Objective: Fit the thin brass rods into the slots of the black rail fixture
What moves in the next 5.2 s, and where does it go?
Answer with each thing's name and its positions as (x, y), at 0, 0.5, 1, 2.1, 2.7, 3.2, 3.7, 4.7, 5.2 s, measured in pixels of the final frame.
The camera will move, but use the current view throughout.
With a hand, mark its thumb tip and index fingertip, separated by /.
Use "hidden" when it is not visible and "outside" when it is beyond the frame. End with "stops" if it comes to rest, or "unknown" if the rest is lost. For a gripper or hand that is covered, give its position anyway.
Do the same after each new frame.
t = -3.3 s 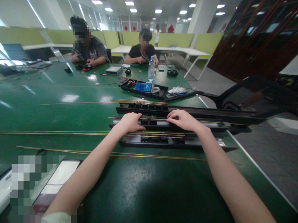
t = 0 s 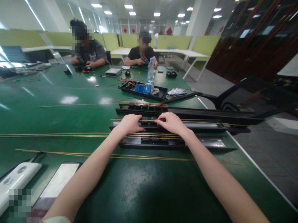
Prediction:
right hand: (155, 121)/(158, 123) (157, 120)/(160, 123) (160, 120)/(163, 123) (167, 121)/(167, 124) (168, 121)/(167, 124) (169, 121)/(168, 124) (172, 121)/(167, 122) (157, 120)/(160, 123) (158, 120)/(161, 123)

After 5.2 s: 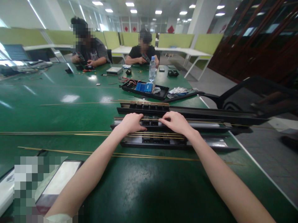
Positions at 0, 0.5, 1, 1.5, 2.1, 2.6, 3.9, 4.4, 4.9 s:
right hand: (160, 119)/(163, 123) (163, 120)/(165, 122) (165, 120)/(166, 123) (168, 120)/(170, 124) (171, 121)/(169, 123) (171, 122)/(168, 122) (157, 120)/(158, 122) stops

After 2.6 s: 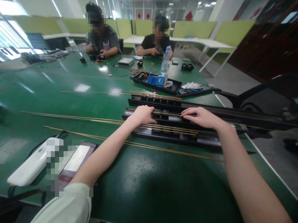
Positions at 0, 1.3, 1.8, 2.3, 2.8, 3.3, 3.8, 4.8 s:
right hand: (184, 117)/(181, 117) (169, 113)/(170, 116) (170, 113)/(172, 116) (171, 113)/(172, 116) (175, 114)/(175, 117) (179, 114)/(179, 118) (182, 114)/(182, 118) (186, 115)/(183, 116)

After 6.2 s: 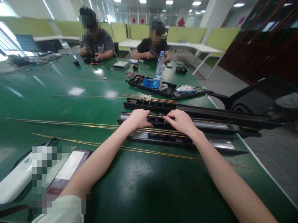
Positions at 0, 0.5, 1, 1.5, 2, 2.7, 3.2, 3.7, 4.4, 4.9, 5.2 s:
right hand: (164, 117)/(166, 121) (166, 117)/(168, 121) (170, 118)/(169, 121) (173, 119)/(173, 122) (178, 119)/(176, 122) (181, 119)/(176, 120) (179, 113)/(176, 115) (164, 117)/(166, 120) (168, 116)/(170, 119) (171, 117)/(173, 120) (173, 117)/(175, 120)

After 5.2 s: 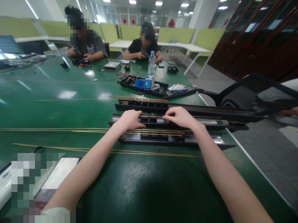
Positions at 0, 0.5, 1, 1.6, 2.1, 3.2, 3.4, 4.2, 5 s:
right hand: (164, 117)/(166, 119) (167, 117)/(167, 119) (170, 117)/(169, 120) (172, 118)/(169, 118) (175, 118)/(169, 118) (158, 117)/(161, 119) (159, 116)/(162, 119) (163, 117)/(166, 119) (168, 117)/(169, 120)

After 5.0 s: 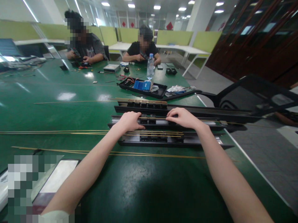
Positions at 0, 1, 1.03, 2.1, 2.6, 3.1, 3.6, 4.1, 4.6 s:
right hand: (167, 118)/(168, 121) (157, 119)/(158, 120) (157, 119)/(158, 120) (159, 117)/(161, 120) (161, 118)/(164, 121) (164, 118)/(165, 120) (166, 118)/(167, 121) (168, 119)/(167, 121) (158, 118)/(159, 120)

